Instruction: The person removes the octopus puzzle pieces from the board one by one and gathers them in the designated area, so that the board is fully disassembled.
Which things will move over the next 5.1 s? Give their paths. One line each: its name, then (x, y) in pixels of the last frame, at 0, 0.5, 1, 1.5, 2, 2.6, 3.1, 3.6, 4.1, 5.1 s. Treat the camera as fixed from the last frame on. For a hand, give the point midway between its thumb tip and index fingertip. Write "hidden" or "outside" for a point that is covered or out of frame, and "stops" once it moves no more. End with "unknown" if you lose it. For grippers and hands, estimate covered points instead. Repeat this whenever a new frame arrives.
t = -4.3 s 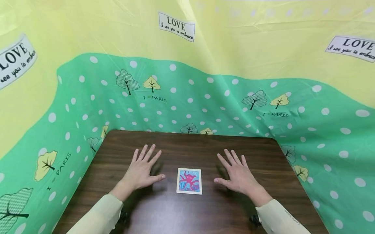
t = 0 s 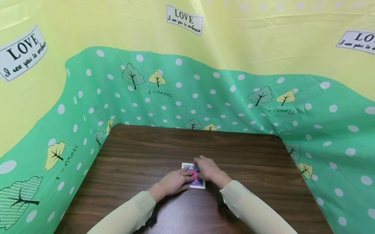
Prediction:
blue and pink corner puzzle piece: hidden hidden hidden (199, 169) (199, 169) (200, 168) (199, 168) (203, 167) (225, 166) (242, 168)
right hand: (201, 174) (202, 174) (202, 174) (202, 174) (202, 171) (203, 169) (203, 169) (209, 167) (231, 164) (249, 167)

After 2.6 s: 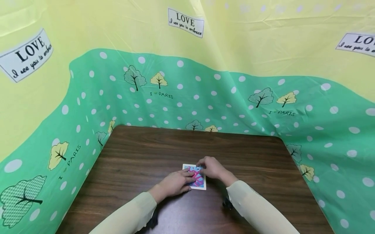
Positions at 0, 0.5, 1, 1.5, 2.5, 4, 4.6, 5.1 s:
blue and pink corner puzzle piece: (200, 169) (200, 169) (204, 168) (226, 167) (243, 169) hidden (243, 172) (243, 172)
right hand: (204, 170) (204, 170) (210, 168) (232, 166) (250, 168) (230, 162) (206, 166) (202, 168)

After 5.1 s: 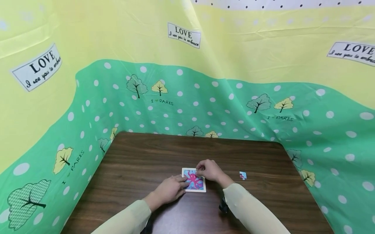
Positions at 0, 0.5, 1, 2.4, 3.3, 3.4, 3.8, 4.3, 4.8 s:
blue puzzle piece with pink octopus head: (193, 173) (193, 173) (194, 172) (195, 170) (221, 168) (224, 169) (229, 171) stops
right hand: (202, 173) (200, 174) (199, 173) (202, 171) (230, 168) (233, 169) (239, 171) stops

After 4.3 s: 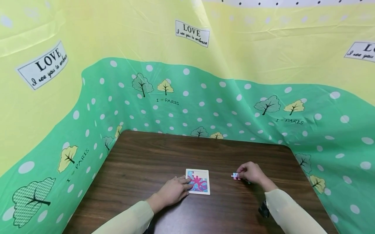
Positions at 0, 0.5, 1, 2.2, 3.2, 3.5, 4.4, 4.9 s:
right hand: (245, 176) (245, 177) (244, 177) (202, 174) (198, 173) stops

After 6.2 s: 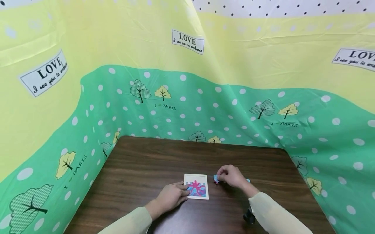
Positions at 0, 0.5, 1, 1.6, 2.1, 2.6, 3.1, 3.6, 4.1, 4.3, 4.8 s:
light blue corner puzzle piece: (217, 179) (224, 179) stops
right hand: (224, 178) (232, 178) (231, 177) (231, 178) (225, 178) (209, 182) (206, 186) stops

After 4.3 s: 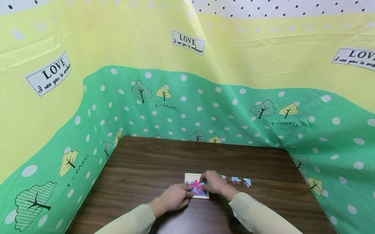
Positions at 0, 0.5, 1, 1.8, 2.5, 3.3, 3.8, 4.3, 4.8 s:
puzzle piece with pink tentacles: (202, 185) (202, 184) (202, 184) (202, 184) (202, 184) (203, 183) (216, 185) (238, 190) (250, 194)
right hand: (207, 187) (207, 186) (207, 185) (207, 185) (208, 184) (211, 182) (225, 183) (246, 189) (260, 192)

